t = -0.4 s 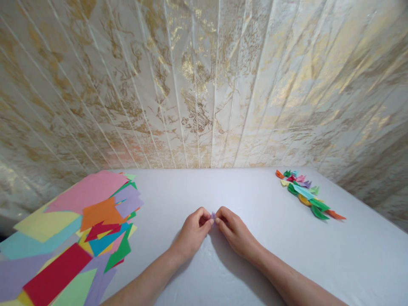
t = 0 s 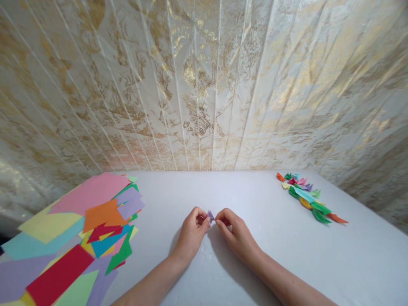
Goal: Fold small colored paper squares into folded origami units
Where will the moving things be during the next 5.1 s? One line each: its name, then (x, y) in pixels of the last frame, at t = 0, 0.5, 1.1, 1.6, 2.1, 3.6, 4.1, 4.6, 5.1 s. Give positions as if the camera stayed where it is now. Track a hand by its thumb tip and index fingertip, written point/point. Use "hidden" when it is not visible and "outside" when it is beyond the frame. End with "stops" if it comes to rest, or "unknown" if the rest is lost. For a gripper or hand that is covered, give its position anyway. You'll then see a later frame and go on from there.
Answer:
left hand: (210, 218)/(206, 220) (212, 223)/(214, 222) (215, 222)/(215, 226) (215, 224)/(215, 227) (215, 223)/(214, 228) (216, 223)/(213, 228) (215, 221)/(213, 230) (215, 220)/(212, 229) (212, 219)/(209, 220)

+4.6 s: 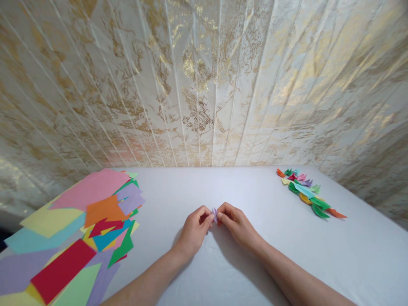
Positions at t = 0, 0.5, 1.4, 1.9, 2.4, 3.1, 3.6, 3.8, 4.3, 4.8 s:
left hand: (215, 215)/(212, 224) (212, 214)/(209, 215) (212, 216)/(212, 217) (208, 214)/(210, 211) (211, 219)/(214, 219) (211, 220)/(214, 221) (213, 221)/(215, 222) (214, 221)/(215, 223) (212, 219)/(212, 225) (210, 219)/(212, 223)
right hand: (217, 213)/(218, 221) (218, 212)/(216, 216) (219, 216)/(217, 219) (222, 217)/(220, 219) (225, 220)/(219, 219) (221, 218)/(218, 220) stops

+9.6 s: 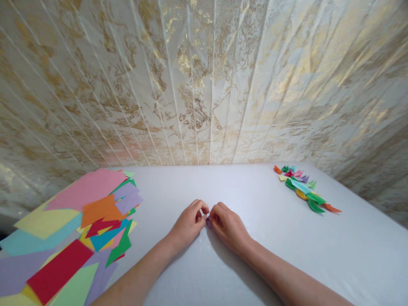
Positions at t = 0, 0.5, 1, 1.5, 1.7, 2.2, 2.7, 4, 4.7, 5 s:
right hand: (215, 219)/(213, 222) (216, 220)/(213, 222) (215, 220)/(213, 222) (216, 221)/(214, 224) (215, 220)/(212, 223) (216, 222)/(212, 221) (218, 221)/(214, 219) (223, 215)/(220, 216) stops

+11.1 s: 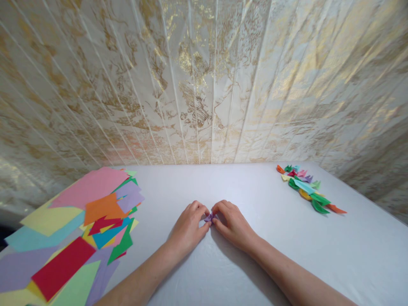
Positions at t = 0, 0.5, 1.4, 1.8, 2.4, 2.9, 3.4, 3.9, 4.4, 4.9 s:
small purple origami piece: (210, 218) (210, 217) (210, 219) (210, 219) (210, 217) (211, 216) (215, 212) stops
left hand: (208, 221)/(210, 220) (208, 220)/(211, 217) (205, 219)/(208, 215) (208, 219)/(209, 217) (208, 221)/(212, 222) (208, 220)/(215, 222) (207, 216)/(212, 209) (209, 219)/(215, 212) (208, 218)/(215, 214) (209, 218)/(219, 211)
right hand: (217, 219)/(213, 217) (217, 221)/(213, 218) (218, 216)/(215, 211) (216, 219)/(213, 216) (214, 219)/(215, 220) (216, 216)/(217, 218) (217, 214)/(217, 211) (216, 212)/(218, 211) (220, 210)/(219, 212) (220, 207)/(219, 212)

